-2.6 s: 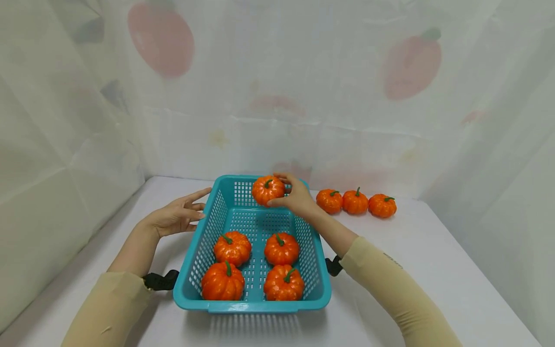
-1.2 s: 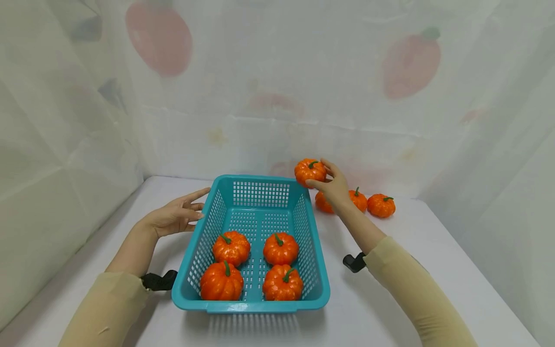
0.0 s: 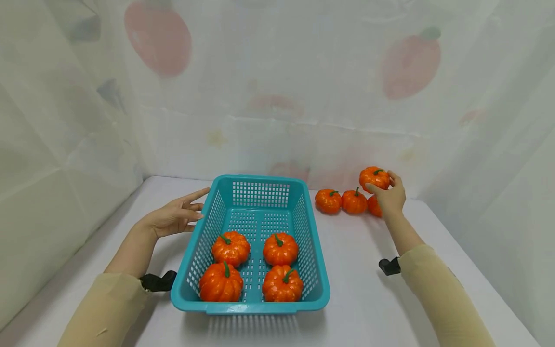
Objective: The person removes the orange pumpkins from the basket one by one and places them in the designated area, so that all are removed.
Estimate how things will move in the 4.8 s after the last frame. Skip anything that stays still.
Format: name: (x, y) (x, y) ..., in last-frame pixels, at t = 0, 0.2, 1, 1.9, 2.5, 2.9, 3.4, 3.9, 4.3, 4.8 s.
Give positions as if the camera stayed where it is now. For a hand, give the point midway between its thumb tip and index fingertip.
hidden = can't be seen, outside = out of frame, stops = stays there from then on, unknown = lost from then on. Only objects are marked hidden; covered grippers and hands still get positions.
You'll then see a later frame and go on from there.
orange pumpkin: (375, 179) (380, 180) (415, 191) (408, 211) stops
right hand: (375, 177) (382, 177) (418, 191) (414, 209) (414, 209) (416, 207) (421, 187) (396, 169) (356, 169) (320, 174)

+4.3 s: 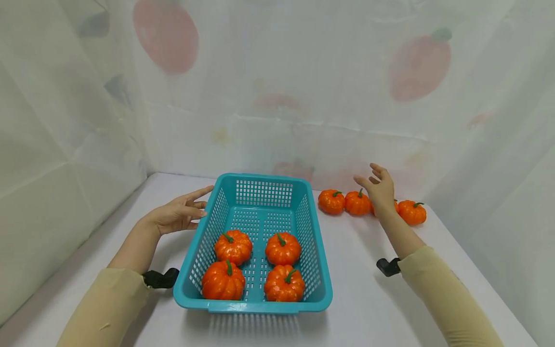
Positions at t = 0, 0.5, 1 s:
right hand: (360, 170) (324, 174) (302, 160)

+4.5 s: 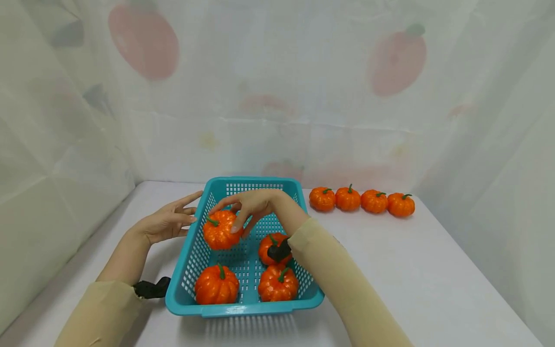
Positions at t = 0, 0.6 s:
orange pumpkin: (223, 230) (223, 211)
right hand: (212, 224) (216, 206)

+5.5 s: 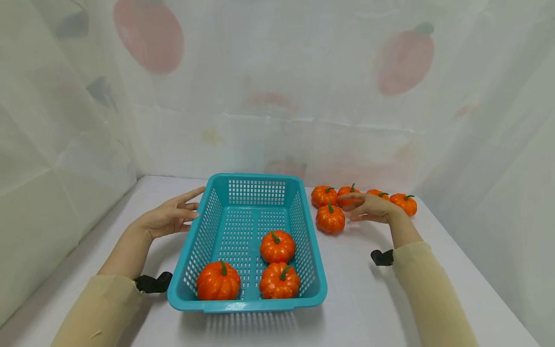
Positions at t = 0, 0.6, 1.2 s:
right hand: (339, 207) (325, 191) (292, 195)

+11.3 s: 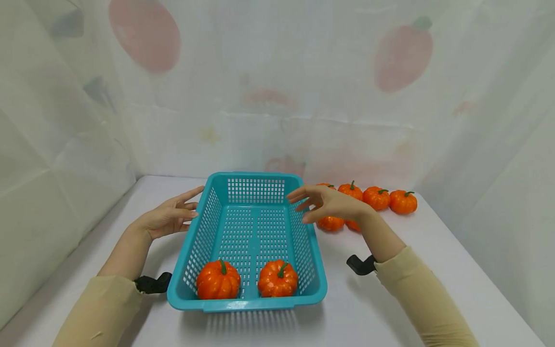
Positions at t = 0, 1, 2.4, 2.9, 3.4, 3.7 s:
orange pumpkin: (277, 280) (277, 280) (271, 272) (261, 250) (267, 223) (276, 209)
right hand: (289, 211) (254, 267) (254, 270) (247, 242) (257, 213) (267, 198)

